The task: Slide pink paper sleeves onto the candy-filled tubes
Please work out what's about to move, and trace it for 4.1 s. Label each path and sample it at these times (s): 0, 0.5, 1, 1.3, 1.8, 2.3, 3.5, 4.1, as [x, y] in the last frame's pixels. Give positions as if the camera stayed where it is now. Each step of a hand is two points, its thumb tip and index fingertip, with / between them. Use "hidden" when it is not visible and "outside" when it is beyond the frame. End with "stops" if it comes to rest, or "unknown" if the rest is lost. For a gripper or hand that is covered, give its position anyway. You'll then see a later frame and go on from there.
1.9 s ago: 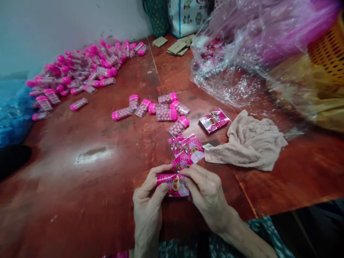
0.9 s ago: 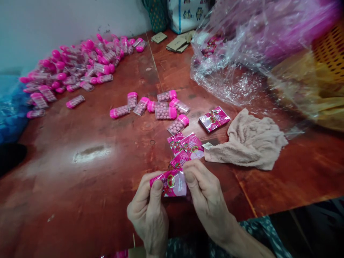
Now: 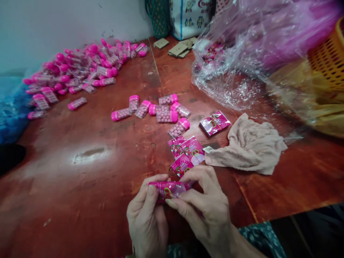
pink printed sleeve: [167, 191] [174, 187] [164, 193] [149, 188] [147, 188] [149, 188] [156, 187] [165, 186]
clear candy tube with pink cap: hidden hidden hidden [188, 200] [183, 199] [196, 193] [200, 180] [193, 174]
left hand: [156, 184]/[162, 180] [168, 190]/[169, 174] [155, 193]/[160, 193] [133, 187]/[137, 181] [133, 187]/[136, 183] [135, 183]/[137, 180] [145, 186]/[148, 182] [158, 190]/[160, 185]
right hand: [175, 196]/[175, 204] [168, 204]/[169, 193] [164, 206]/[169, 211] [195, 197]/[195, 185] [192, 203]/[191, 205] [198, 204]/[195, 189] [190, 185]/[192, 185] [182, 178]/[184, 178]

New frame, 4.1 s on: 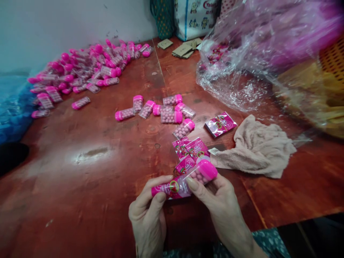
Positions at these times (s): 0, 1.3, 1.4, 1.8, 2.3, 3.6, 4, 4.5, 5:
pink printed sleeve: [171, 188] [167, 194] [167, 192] [165, 183] [164, 176] [165, 174] [167, 170] [176, 167] [187, 169]
clear candy tube with pink cap: [200, 176] [194, 199] [194, 198] [191, 194] [189, 194] [193, 193] [192, 188] [195, 184] [202, 191]
left hand: [163, 192]/[165, 187] [159, 186]/[163, 182] [158, 185]/[160, 179] [162, 183]/[165, 174] [170, 176]/[170, 175] [172, 176]/[173, 179] [175, 175]/[175, 175] [188, 180]/[178, 168] [195, 184]/[185, 166]
right hand: [189, 180]/[190, 180] [189, 204]/[176, 186] [189, 203]/[177, 185] [185, 197]/[175, 182] [188, 200]/[181, 193] [190, 197]/[182, 191] [191, 193]/[184, 182] [191, 183]/[194, 166] [208, 175]/[200, 174]

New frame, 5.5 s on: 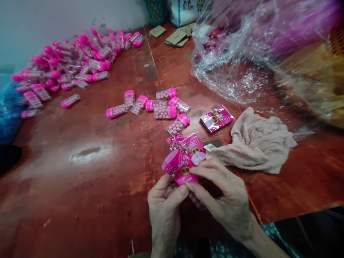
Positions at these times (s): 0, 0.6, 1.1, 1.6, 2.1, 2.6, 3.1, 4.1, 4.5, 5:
pink printed sleeve: [180, 167] [184, 170] [187, 170] [189, 169] [185, 169] [181, 168] [181, 167] [163, 167] [159, 172] [164, 183]
clear candy tube with pink cap: [194, 192] [197, 194] [202, 197] [202, 200] [197, 196] [194, 192] [194, 192] [197, 187] hidden hidden
left hand: [189, 185]/[179, 168] [195, 190]/[189, 174] [201, 197]/[196, 179] [198, 195]/[192, 177] [191, 189]/[183, 174] [188, 185]/[179, 172] [187, 184]/[178, 172] [164, 177]/[162, 178] [162, 182]/[161, 185] [147, 183]/[144, 175]
right hand: [192, 182]/[189, 175] [197, 176]/[193, 179] [202, 171]/[199, 169] [204, 171]/[204, 168] [194, 177]/[194, 180] [200, 174]/[191, 178] [200, 173]/[194, 178] [195, 190]/[188, 183] [182, 196]/[179, 187] [183, 193]/[176, 199]

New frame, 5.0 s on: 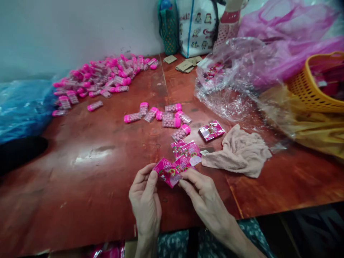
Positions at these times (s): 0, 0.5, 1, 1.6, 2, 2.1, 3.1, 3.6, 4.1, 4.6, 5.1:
pink printed sleeve: [168, 173] [165, 174] [155, 184] [157, 176] [152, 168] [155, 168] [160, 163] [153, 170] [158, 169] [163, 168] [162, 158]
clear candy tube with pink cap: hidden hidden hidden hidden hidden hidden [180, 175] [188, 179] [192, 167] [185, 171] [187, 165]
left hand: [156, 171]/[154, 166] [157, 176]/[153, 173] [145, 181]/[151, 176] [155, 172]/[162, 167] [153, 164]/[159, 159] [152, 163]/[161, 160] [161, 158]/[162, 159] [150, 161]/[153, 163] [155, 159]/[160, 162] [164, 158]/[168, 162] [171, 160]/[162, 150]
right hand: [181, 181]/[176, 185] [182, 171]/[181, 184] [172, 175]/[170, 184] [175, 173]/[171, 179] [159, 177]/[155, 176] [159, 174]/[154, 178] [175, 167]/[166, 156] [186, 182]/[185, 176] [190, 172]/[190, 172] [183, 173]/[179, 173] [184, 169]/[180, 164]

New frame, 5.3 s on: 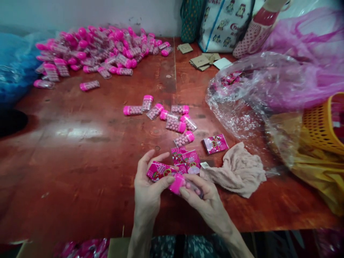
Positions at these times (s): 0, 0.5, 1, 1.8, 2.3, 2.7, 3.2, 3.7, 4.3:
pink printed sleeve: [163, 173] [164, 169] [169, 161] [182, 162] [190, 162] [197, 167] [190, 155] [163, 153] [159, 156]
clear candy tube with pink cap: [186, 187] [184, 185] [184, 176] [180, 180] [178, 183] [179, 180] [179, 175] [176, 184] hidden
left hand: [174, 175]/[157, 154] [178, 169]/[179, 169] [179, 167]/[186, 165] [190, 183]/[191, 175] [187, 184]/[189, 186] [187, 183]/[189, 184] [187, 181]/[187, 169] [164, 159]/[169, 165] [158, 160]/[168, 162]
right hand: [181, 189]/[177, 184] [179, 188]/[178, 186] [182, 178]/[179, 183] [191, 169]/[187, 173] [185, 171]/[183, 179] [180, 177]/[180, 176] [178, 174]/[175, 167] [176, 185]/[172, 183] [164, 172]/[163, 170]

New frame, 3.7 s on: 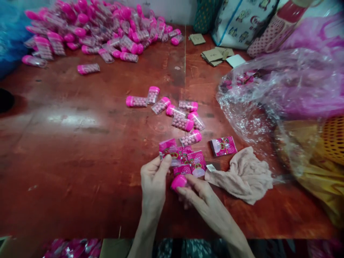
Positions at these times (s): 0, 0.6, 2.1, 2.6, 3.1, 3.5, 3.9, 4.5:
pink printed sleeve: [170, 152] [166, 155] [164, 164] [165, 164] [162, 166] [166, 168] [169, 169] [171, 168]
clear candy tube with pink cap: [184, 187] hidden hidden [192, 175] [196, 175] [188, 177] [190, 177] [193, 176]
left hand: [172, 159]/[176, 166] [166, 159]/[176, 162] [162, 157]/[166, 156] [162, 158]/[164, 157] [158, 160]/[160, 159] [162, 163]/[166, 159] [165, 162]/[169, 159] [169, 161]/[174, 162]
right hand: [183, 187]/[178, 185] [171, 173]/[171, 171] [176, 171]/[175, 177] [206, 157]/[199, 157] [193, 177]/[197, 177] [190, 176]/[191, 173] [193, 176]/[189, 171] [192, 174]/[188, 170]

